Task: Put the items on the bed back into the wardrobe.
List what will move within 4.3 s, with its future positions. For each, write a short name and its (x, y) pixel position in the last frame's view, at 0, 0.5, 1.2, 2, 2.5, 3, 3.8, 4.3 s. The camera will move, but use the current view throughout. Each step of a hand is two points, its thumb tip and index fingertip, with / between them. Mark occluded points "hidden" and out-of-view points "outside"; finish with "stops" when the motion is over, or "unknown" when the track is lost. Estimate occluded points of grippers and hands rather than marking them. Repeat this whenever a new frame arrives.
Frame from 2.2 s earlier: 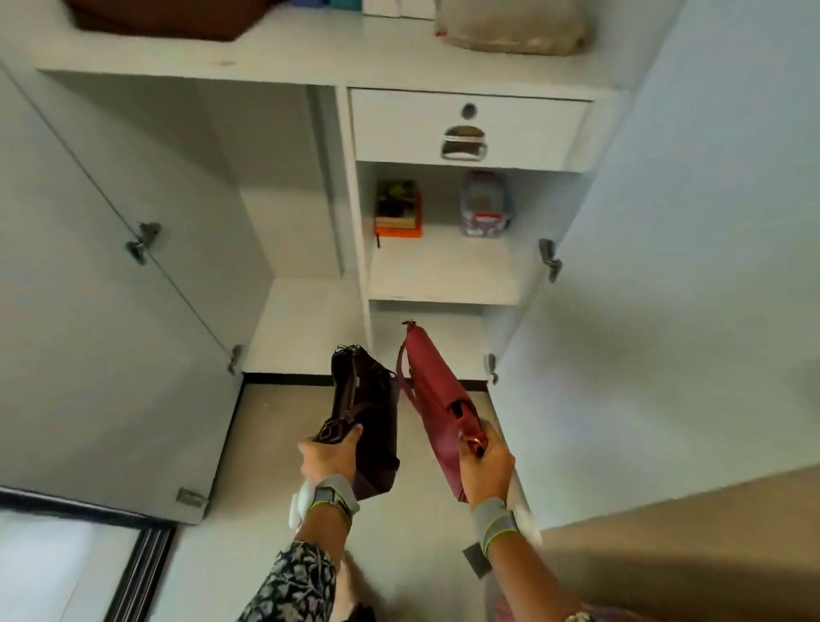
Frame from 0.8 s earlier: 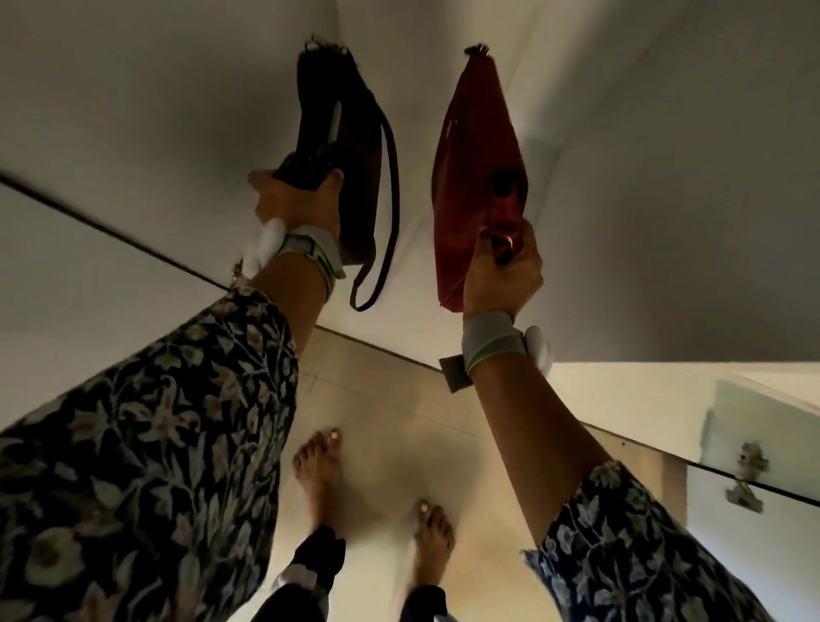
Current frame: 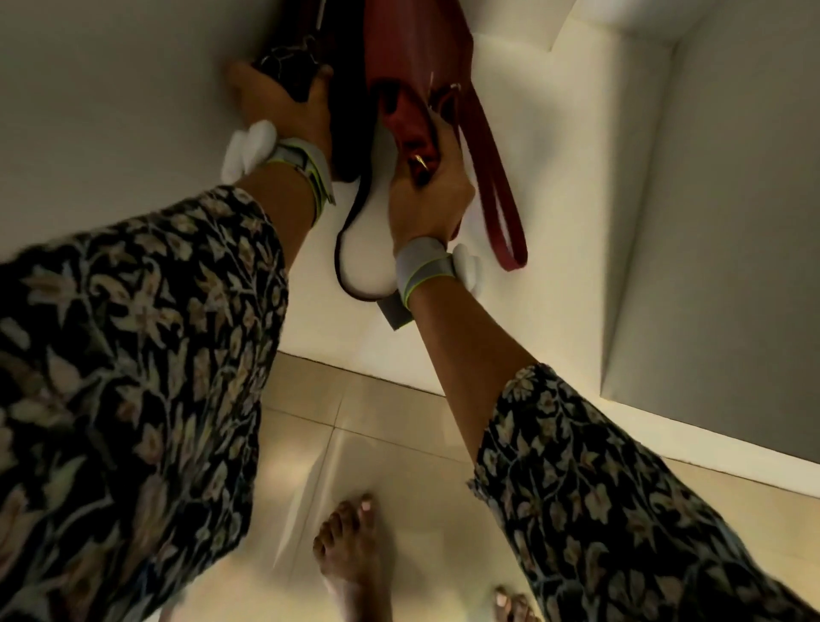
dark brown handbag: (302, 37) (281, 33) (261, 13) (261, 13) (261, 13) (261, 13) hidden hidden
red handbag: (438, 56) (389, 51) (385, 71) (402, 41) (402, 41) (402, 41) hidden hidden

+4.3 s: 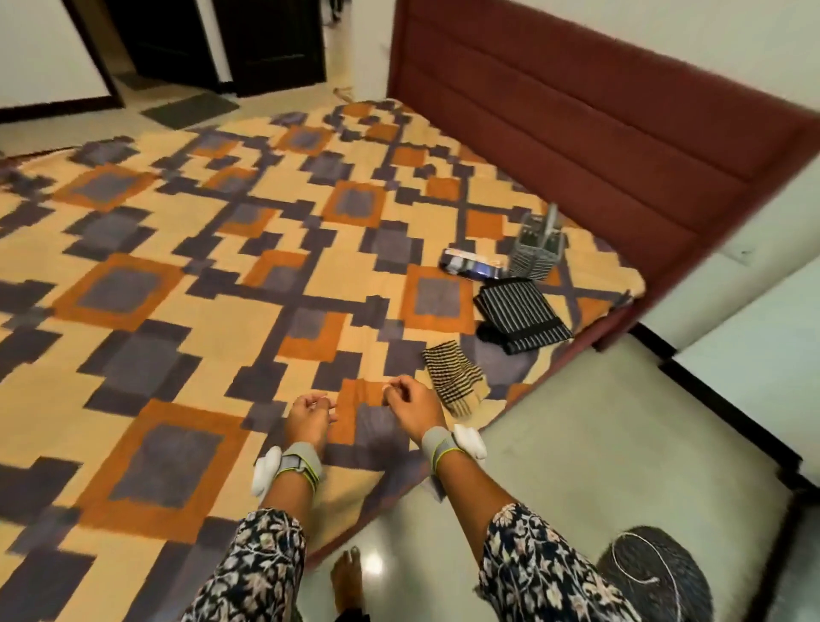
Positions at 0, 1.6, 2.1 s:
pack of socks: (470, 267) (495, 232) (483, 225)
gray plastic cutlery basket: (537, 250) (567, 200) (562, 187)
left hand: (323, 400)/(330, 399) (498, 253)/(486, 235) (473, 222)/(472, 209)
right hand: (389, 390)/(386, 393) (551, 212)/(561, 221) (551, 205)/(551, 212)

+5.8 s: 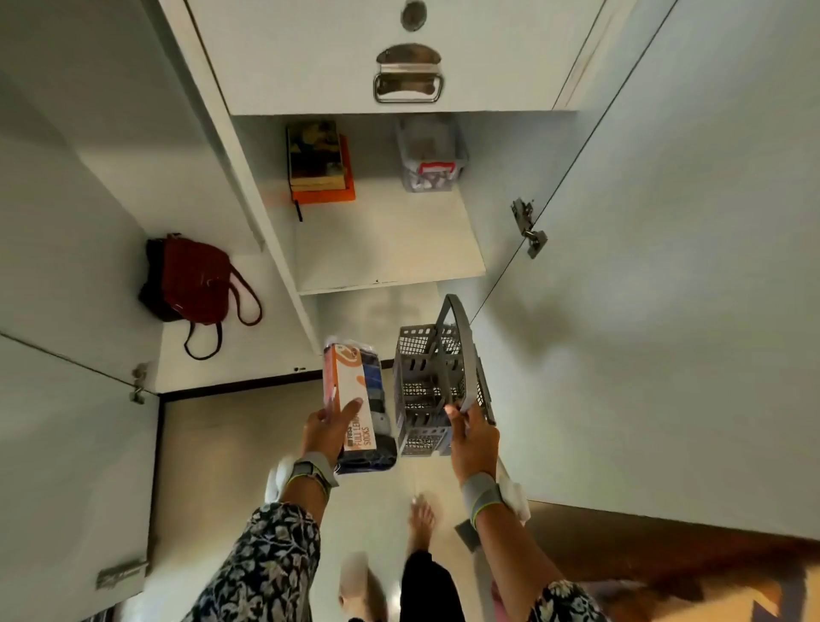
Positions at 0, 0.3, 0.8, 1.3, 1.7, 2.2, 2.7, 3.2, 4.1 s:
pack of socks: (359, 405) (364, 363) (364, 332) (354, 303) (353, 297) (350, 278) (346, 267) stops
gray plastic cutlery basket: (438, 385) (426, 344) (404, 319) (387, 302) (388, 297) (396, 280) (400, 267) (401, 254) (406, 258)
left hand: (360, 404)/(347, 411) (362, 364)/(352, 372) (360, 331)/(355, 337) (349, 300)/(344, 307) (365, 321)/(357, 310) (359, 301)/(353, 286) (355, 298)/(348, 287) (360, 296)/(355, 282) (359, 292)/(358, 283)
right hand: (449, 406)/(447, 412) (432, 363)/(432, 369) (412, 337)/(414, 343) (401, 292)/(406, 290) (383, 294)/(397, 285) (414, 276)/(417, 273) (399, 276)/(409, 258) (393, 270)/(398, 256) (387, 294)/(389, 286)

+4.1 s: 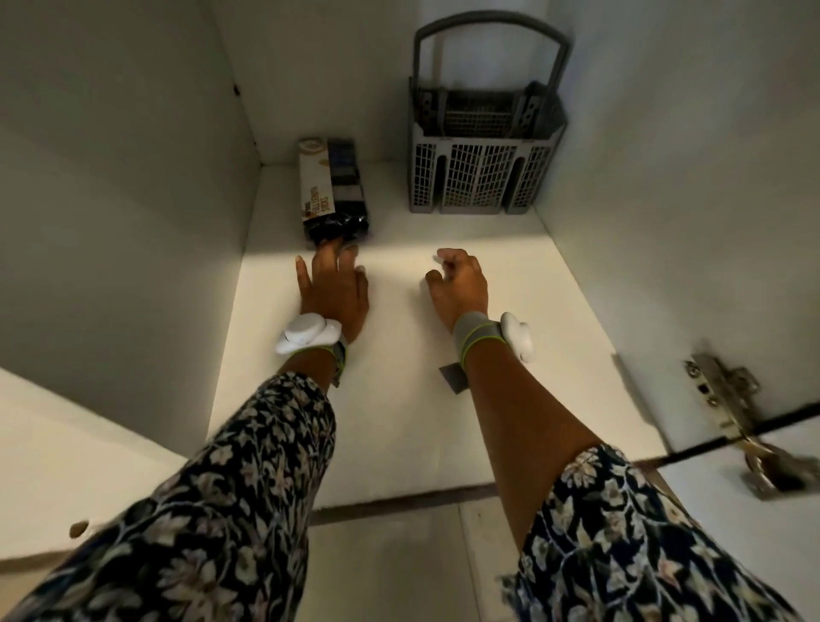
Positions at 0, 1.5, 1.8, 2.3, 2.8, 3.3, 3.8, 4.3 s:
pack of socks: (333, 190) (335, 165) stops

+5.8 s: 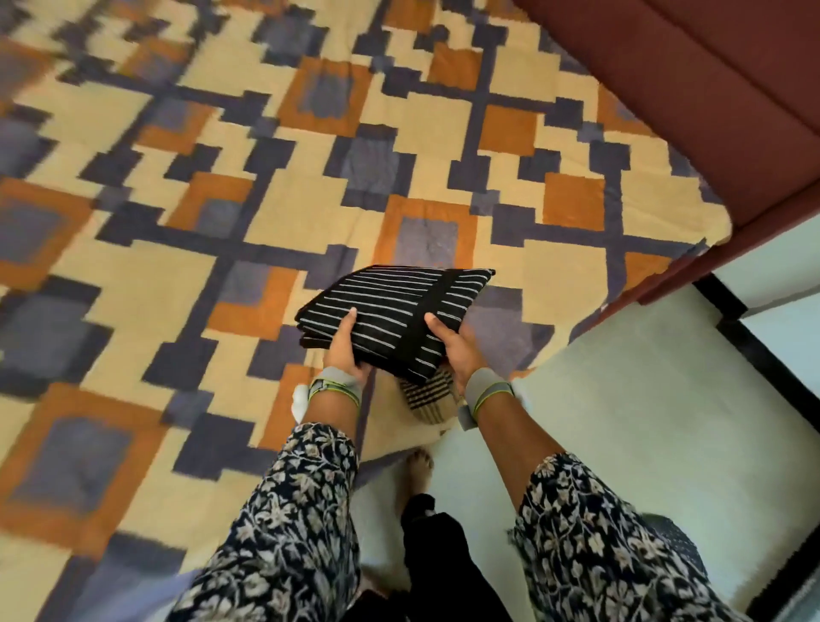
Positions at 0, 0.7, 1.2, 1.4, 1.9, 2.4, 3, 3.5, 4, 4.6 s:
folded black cloth with white stripes: (391, 318) outside outside outside outside outside outside outside outside outside
left hand: (347, 311)/(359, 320) outside outside outside outside outside outside outside outside outside
right hand: (417, 321)/(419, 313) outside/(10, 533) outside outside outside outside outside outside outside outside

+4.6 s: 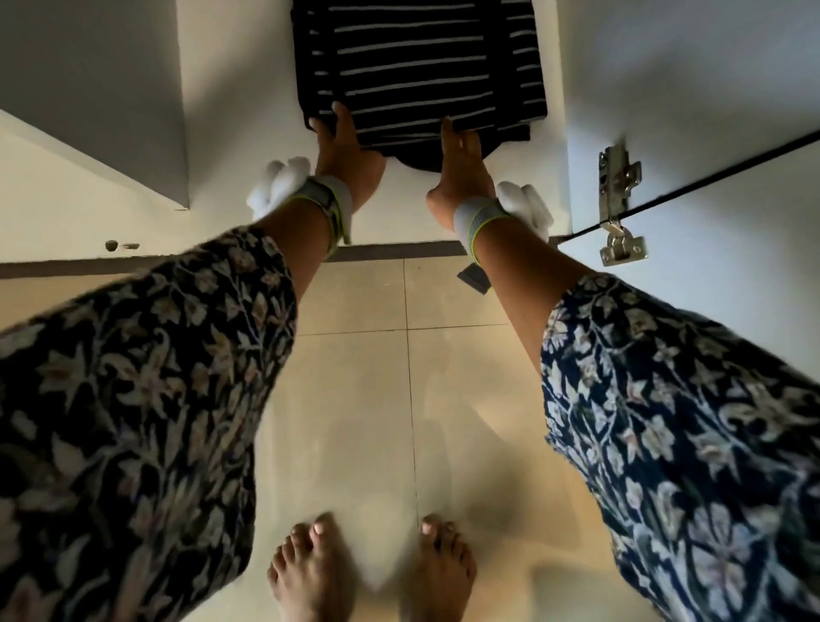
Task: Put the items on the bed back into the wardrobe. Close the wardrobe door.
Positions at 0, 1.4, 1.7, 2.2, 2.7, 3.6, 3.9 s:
folded black cloth with white stripes: (418, 71) outside stops

